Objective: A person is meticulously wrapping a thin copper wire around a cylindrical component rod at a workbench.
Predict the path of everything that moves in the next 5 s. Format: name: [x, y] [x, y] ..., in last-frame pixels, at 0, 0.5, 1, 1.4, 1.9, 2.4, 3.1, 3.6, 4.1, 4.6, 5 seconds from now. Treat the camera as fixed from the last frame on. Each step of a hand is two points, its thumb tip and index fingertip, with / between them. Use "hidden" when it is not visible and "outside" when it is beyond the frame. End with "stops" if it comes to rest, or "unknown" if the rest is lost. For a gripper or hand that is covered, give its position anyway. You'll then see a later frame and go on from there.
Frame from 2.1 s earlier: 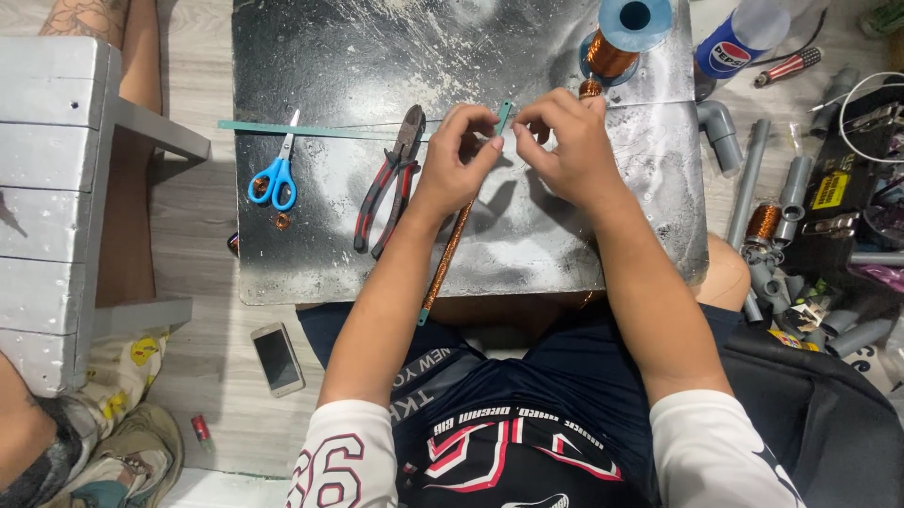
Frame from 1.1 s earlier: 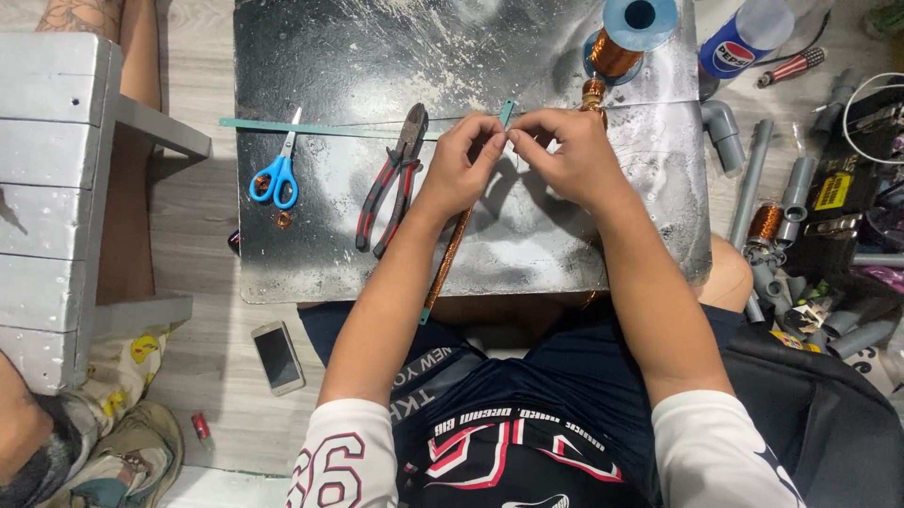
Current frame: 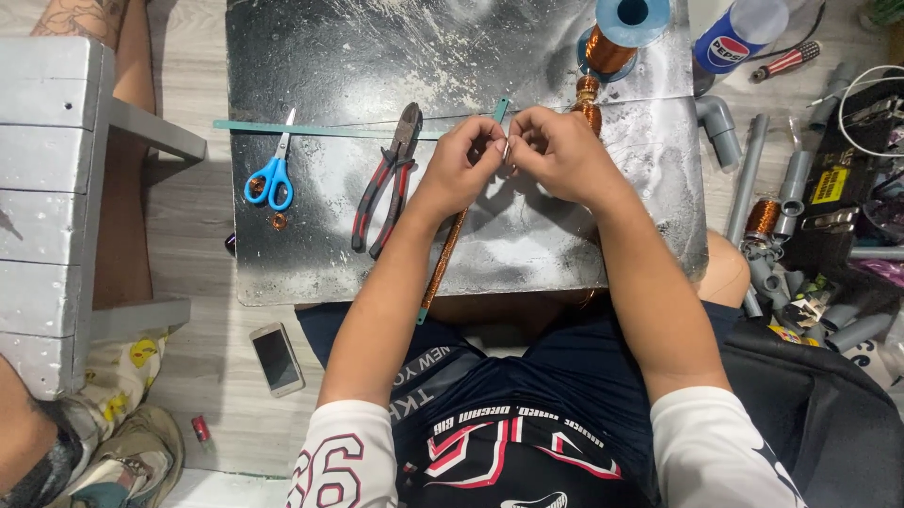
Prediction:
teal saw blade wrapped in copper wire: [460, 216] [460, 217] [463, 214] [462, 214] [463, 215] [462, 215] [454, 210] [448, 201] [443, 198] [439, 207] [444, 207]
left hand: [503, 141]/[504, 141] [505, 141]/[503, 142] [496, 132]/[496, 132] [496, 126]/[497, 127] [498, 133]/[498, 134] [492, 130]/[495, 129] [500, 135]/[500, 132] [462, 124]/[463, 138] [440, 120]/[437, 137] [470, 118]/[466, 97] [491, 127]/[477, 108]
right hand: [510, 141]/[513, 147] [512, 145]/[514, 148] [515, 126]/[512, 125] [511, 127]/[507, 123] [509, 135]/[508, 132] [511, 130]/[511, 126] [529, 110]/[518, 111] [533, 113]/[524, 104] [589, 82]/[569, 73] [544, 103]/[554, 99] [515, 121]/[530, 123]

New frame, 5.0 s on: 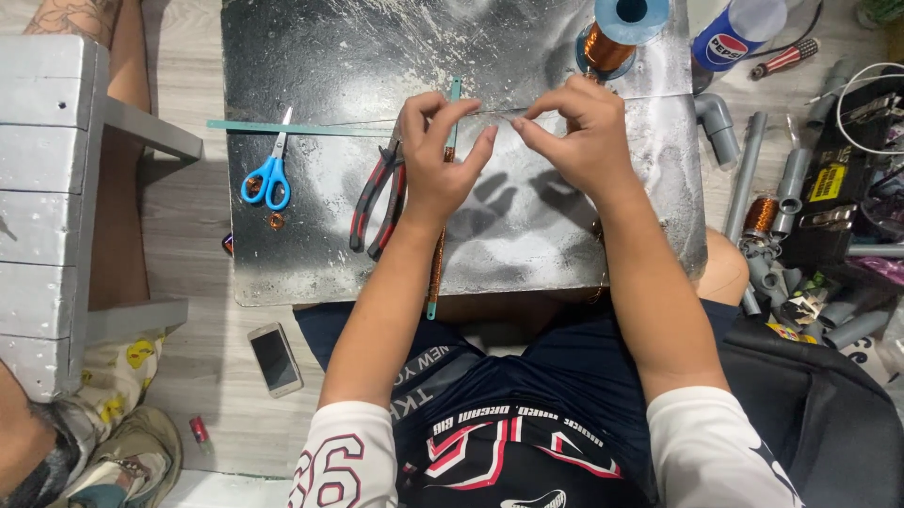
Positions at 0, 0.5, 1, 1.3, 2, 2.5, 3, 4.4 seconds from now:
teal saw blade wrapped in copper wire: [444, 206] [445, 206] [443, 209] [456, 210] [461, 209] [461, 211] [462, 209] [467, 216]
left hand: [490, 126]/[476, 106] [502, 134]/[502, 130] [489, 117]/[483, 111] [492, 118]/[492, 116] [507, 138]/[509, 132] [511, 145]/[508, 142] [502, 137]/[501, 136] [496, 131]/[498, 138]
right hand: [515, 119]/[529, 121] [526, 110]/[533, 110] [514, 133]/[540, 144] [511, 120]/[514, 121] [511, 128]/[513, 124] [519, 140]/[523, 135] [513, 135]/[518, 133] [513, 123]/[518, 125]

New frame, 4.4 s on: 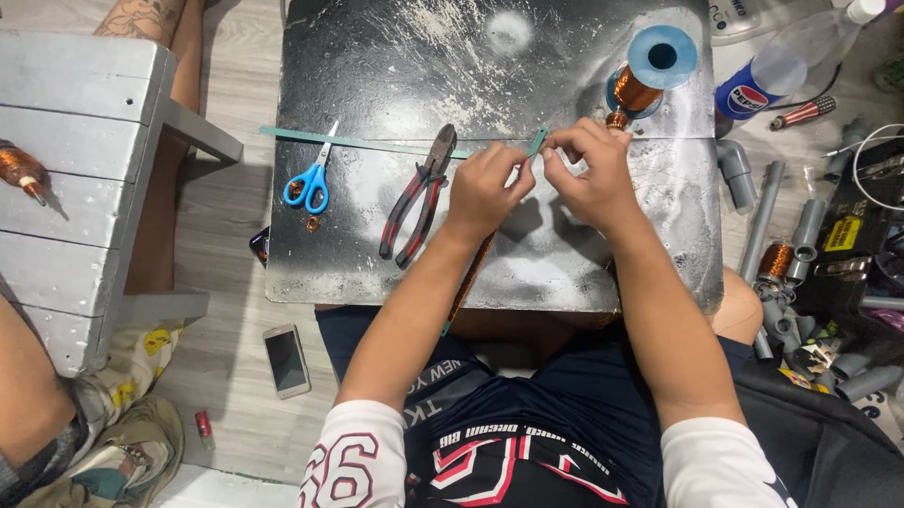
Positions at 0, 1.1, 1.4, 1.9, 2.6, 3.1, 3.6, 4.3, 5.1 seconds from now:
right hand: [543, 151]/[547, 153] [541, 152]/[543, 151] [543, 158]/[544, 156] [564, 144]/[555, 129] [550, 158]/[550, 149] [547, 161]/[550, 159] [552, 160]/[551, 162] [555, 146]/[556, 148] [548, 155]/[549, 151]

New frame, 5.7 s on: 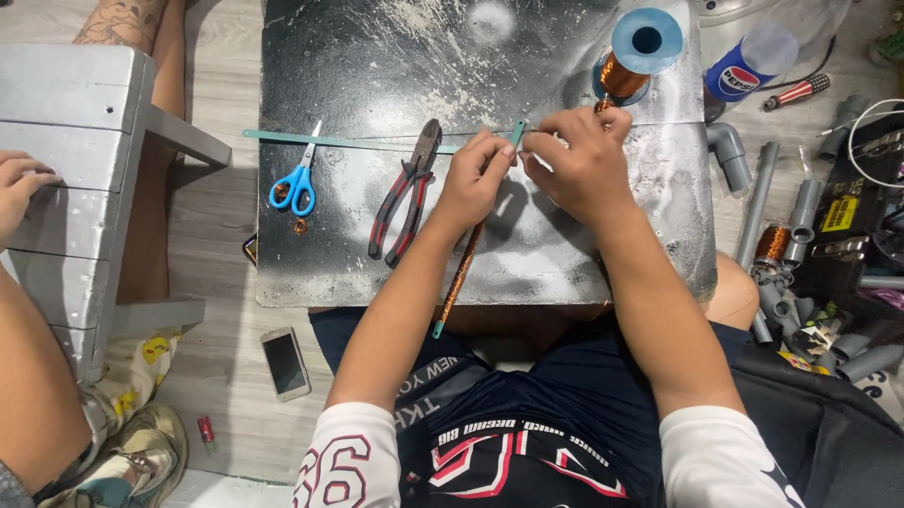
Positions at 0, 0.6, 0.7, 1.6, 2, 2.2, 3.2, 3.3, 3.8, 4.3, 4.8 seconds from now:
left hand: [510, 144]/[517, 162] [503, 144]/[512, 164] [503, 144]/[510, 164] [511, 150]/[515, 151] [514, 150]/[522, 149] [517, 147]/[516, 134] [508, 138]/[509, 143] [508, 139]/[509, 143] [506, 139]/[509, 142] [513, 144]/[498, 142] [512, 145]/[508, 150]
right hand: [531, 147]/[530, 144] [524, 142]/[528, 149] [527, 143]/[529, 153] [524, 142]/[525, 138] [527, 136]/[529, 134] [531, 133]/[531, 130] [517, 152]/[515, 131] [516, 156]/[513, 134] [518, 153]/[518, 155] [528, 135]/[524, 138] [521, 144]/[519, 140]

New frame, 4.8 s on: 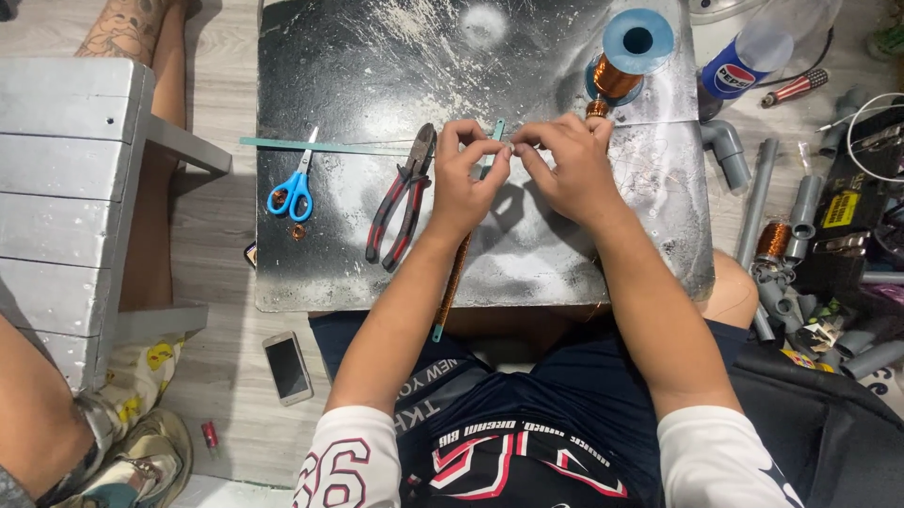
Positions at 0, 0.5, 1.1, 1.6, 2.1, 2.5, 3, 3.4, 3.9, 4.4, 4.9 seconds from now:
left hand: [508, 147]/[504, 152] [516, 154]/[509, 163] [515, 155]/[518, 147] [502, 145]/[495, 127] [512, 158]/[511, 152] [512, 160]/[511, 158] [512, 156]/[507, 153] [511, 155]/[510, 153] [503, 148]/[508, 146] [505, 149]/[509, 148] [506, 152]/[510, 155]
right hand: [516, 146]/[515, 141] [524, 140]/[523, 135] [534, 146]/[520, 143] [518, 147]/[518, 142] [532, 137]/[526, 130] [540, 148]/[524, 146] [546, 154]/[522, 155] [541, 155]/[530, 168] [520, 163]/[518, 156] [520, 153]/[516, 150] [521, 150]/[519, 151]

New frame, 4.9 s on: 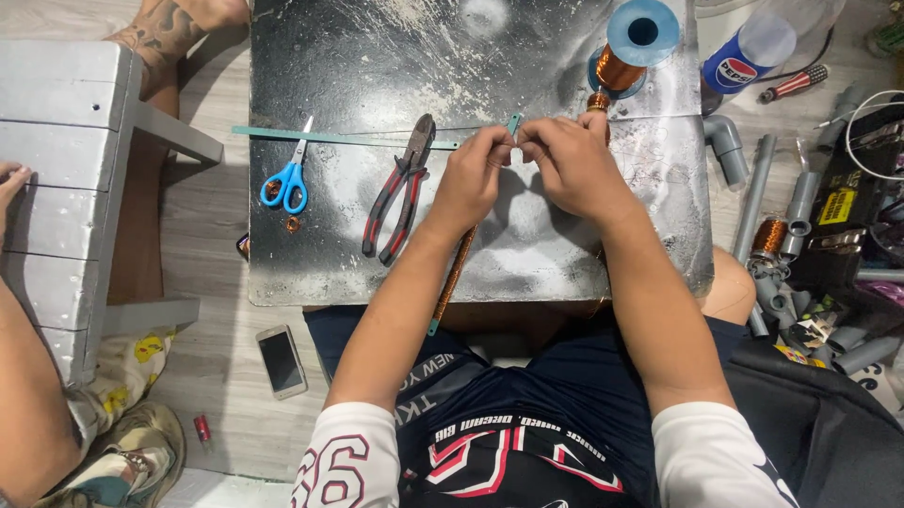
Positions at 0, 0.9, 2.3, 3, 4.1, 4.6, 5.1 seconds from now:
right hand: [521, 142]/[520, 143] [518, 139]/[522, 139] [521, 134]/[523, 143] [526, 123]/[532, 130] [521, 129]/[528, 135] [531, 124]/[532, 125] [529, 125]/[529, 130]

